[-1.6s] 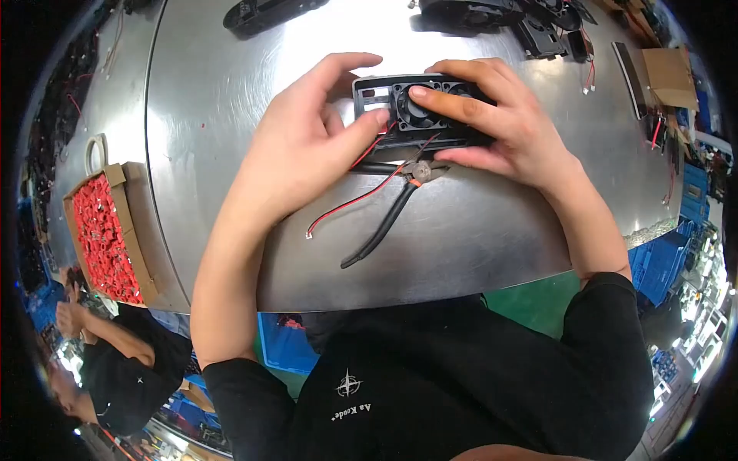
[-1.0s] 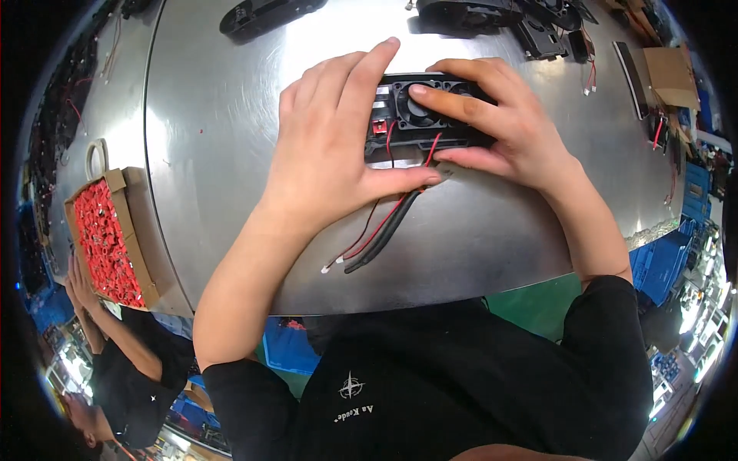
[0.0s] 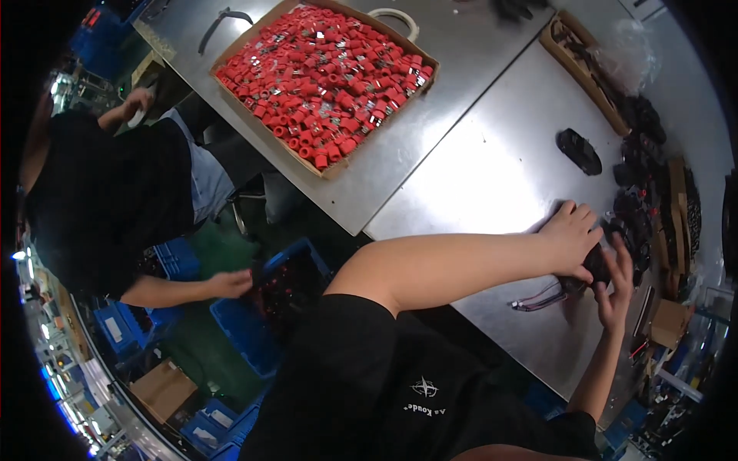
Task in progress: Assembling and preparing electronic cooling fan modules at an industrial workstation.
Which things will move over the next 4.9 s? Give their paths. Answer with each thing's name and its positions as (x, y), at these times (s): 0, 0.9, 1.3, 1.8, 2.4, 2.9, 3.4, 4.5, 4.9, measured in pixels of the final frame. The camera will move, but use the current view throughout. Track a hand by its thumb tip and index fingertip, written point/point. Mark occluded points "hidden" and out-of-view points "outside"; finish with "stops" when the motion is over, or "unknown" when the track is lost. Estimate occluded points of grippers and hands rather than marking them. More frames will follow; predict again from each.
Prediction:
black dual-fan module with red wires: (594, 260) (600, 268) (586, 258) (575, 275) (577, 274) (569, 254) (580, 249) (587, 265) (587, 264)
small red connector: hidden hidden (600, 195) (593, 232) hidden hidden hidden hidden hidden
left hand: (585, 279)/(589, 234) (591, 271)/(605, 248) (570, 278)/(580, 230) (556, 289)/(576, 242) (558, 288)/(578, 240) (556, 276)/(583, 242) (555, 270)/(586, 243) (561, 264)/(588, 240) (565, 267)/(586, 238)
right hand: (602, 275)/(611, 244) (281, 54)/(279, 43) (603, 196)/(604, 191) (599, 239)/(603, 223) (596, 241)/(599, 238) (580, 277)/(587, 269) (575, 276)/(582, 268) (574, 288)/(575, 268) (575, 287)/(576, 262)

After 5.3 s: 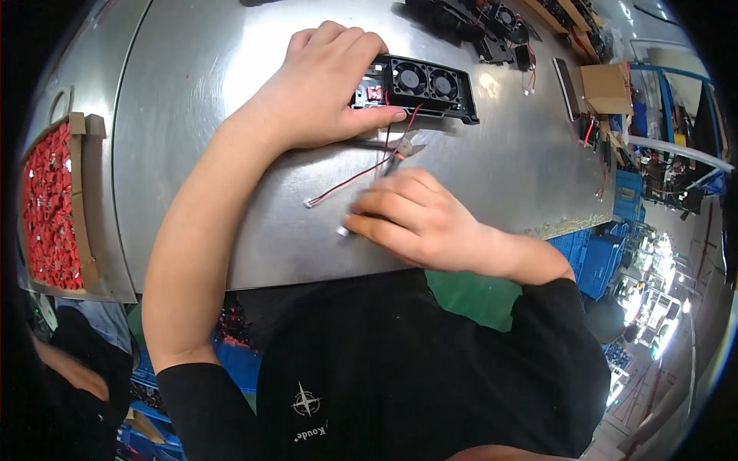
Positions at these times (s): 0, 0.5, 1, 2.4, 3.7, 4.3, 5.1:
black dual-fan module with red wires: (413, 88) (416, 86) (416, 84) (405, 75) (404, 85) stops
black-handled cutting pliers: (390, 161) (441, 204) (458, 268) (484, 67) (474, 64) (456, 58) (468, 58)
left hand: (394, 115)/(377, 56) (394, 110)/(387, 53) (388, 109)/(387, 52) (403, 113)/(381, 42) (398, 117)/(378, 56) (404, 109)/(381, 51) (414, 109)/(365, 52)
right hand: (383, 233)/(356, 221) (444, 271)/(436, 234) (445, 308)/(422, 245) (633, 81)/outside (637, 78)/outside (621, 86)/outside (604, 45)/(446, 28)

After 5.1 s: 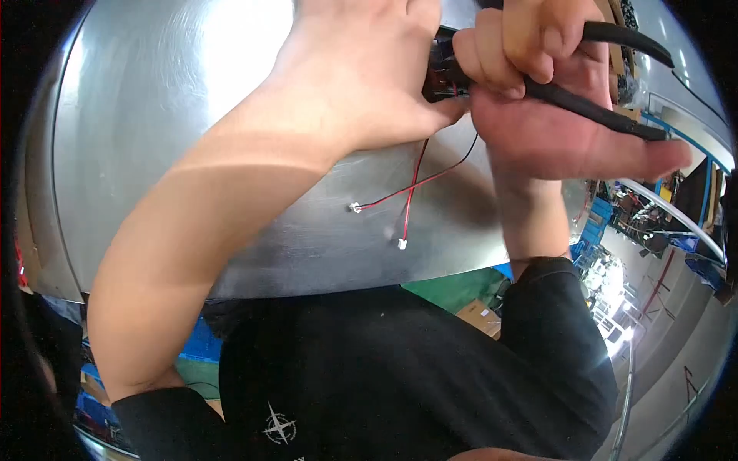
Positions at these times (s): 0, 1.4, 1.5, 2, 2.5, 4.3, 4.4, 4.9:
black dual-fan module with red wires: (447, 67) (456, 104) (469, 92) (451, 92) (465, 92) (435, 95) (418, 118) (403, 131)
black-handled cutting pliers: (553, 75) (586, 37) (586, 54) (548, 73) (587, 108) (543, 112) (533, 105) (478, 90)
left hand: (455, 102)/(412, 12) (436, 119)/(411, 26) (444, 119)/(412, 28) (437, 110)/(414, 17) (450, 117)/(422, 17) (459, 35)/outside (456, 68)/(448, 29) (397, 114)/(454, 76)

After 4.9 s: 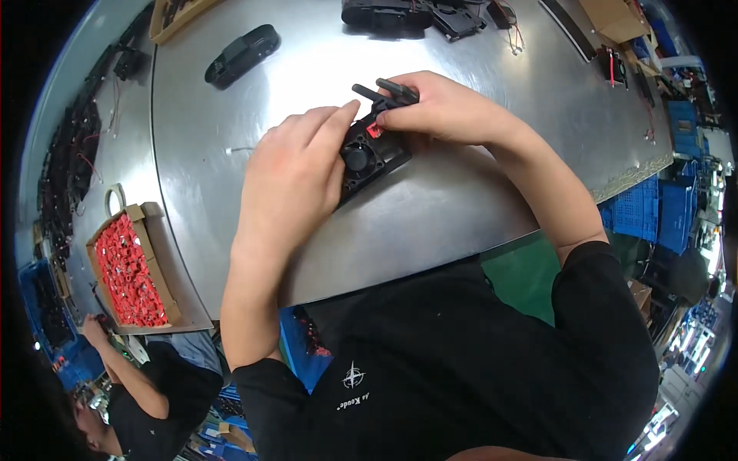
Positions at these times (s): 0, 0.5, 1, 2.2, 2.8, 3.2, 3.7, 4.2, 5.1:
black dual-fan module with red wires: (357, 159) (349, 150) (351, 142) (354, 138) (356, 132) (357, 130) (365, 129) (361, 130) (357, 133)
black-handled cutting pliers: (398, 95) (402, 91) (410, 79) (429, 94) (384, 88) (378, 90) (362, 97) (377, 78) (370, 89)
left hand: (343, 153)/(357, 108) (371, 167)/(353, 116) (372, 161)/(365, 105) (383, 157)/(364, 102) (381, 146)/(350, 100) (380, 145)/(351, 100) (373, 153)/(347, 111) (384, 150)/(348, 104) (371, 150)/(341, 102)
right hand: (382, 123)/(386, 125) (379, 118)/(389, 125) (382, 107)/(389, 117) (468, 42)/(418, 52) outside/(349, 34) (385, 5)/(342, 41) (296, 58)/(308, 71) outside/(328, 43) outside/(335, 63)

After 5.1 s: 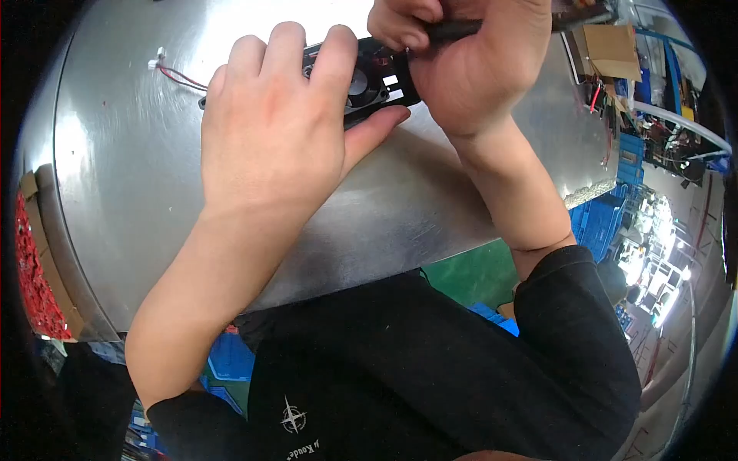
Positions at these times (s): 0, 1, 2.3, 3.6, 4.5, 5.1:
black dual-fan module with red wires: (344, 85) (333, 85) (344, 75) (355, 76) (261, 196) (205, 322)
black-handled cutting pliers: (455, 28) hidden (461, 14) (487, 43) (454, 185) (407, 114)
left hand: (354, 112)/(337, 38) (363, 134)/(325, 40) (383, 114)/(342, 35) (379, 111)/(351, 28) (299, 226)/(217, 177) (206, 313)/(184, 315)

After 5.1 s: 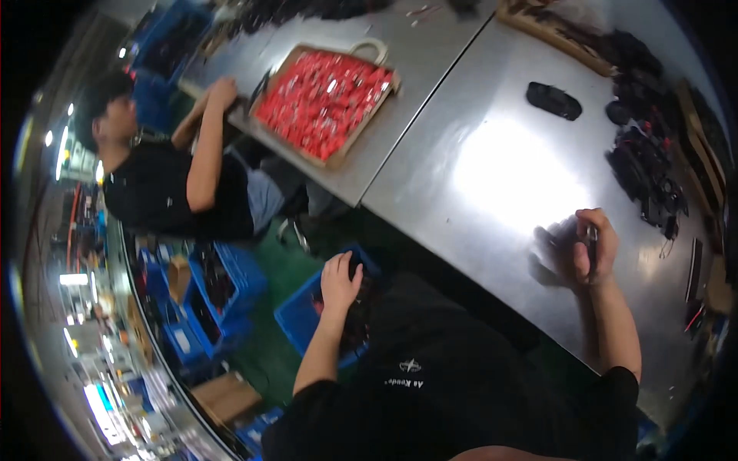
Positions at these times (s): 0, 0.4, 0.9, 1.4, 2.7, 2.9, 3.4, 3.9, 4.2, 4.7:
black-handled cutting pliers: (592, 248) (568, 216) (564, 216) (574, 212) stops
black dual-fan module with red wires: hidden hidden (366, 1) (332, 150) (475, 252) (536, 274) (551, 280) (560, 321) (552, 307) (544, 313)
small red connector: hidden hidden hidden hidden (539, 238) (570, 267) (563, 283) (571, 306) (582, 296) (560, 304)
left hand: (360, 269)/(347, 253) (357, 29)/(357, 20) (365, 16)/outside (324, 181)/(349, 133) (451, 238)/(494, 210) (527, 292)/(541, 234) (540, 317)/(551, 257) (541, 341)/(572, 296) (542, 334)/(565, 280) (526, 332)/(561, 291)
right hand: (575, 244)/(581, 210) (535, 243)/(571, 180) (537, 239)/(564, 184) (532, 212)/(532, 176) (530, 246)/(533, 226) (567, 278)/(577, 262) (570, 279)/(572, 269) (574, 313)/(578, 298) (584, 303)/(579, 290) (573, 301)/(561, 284)

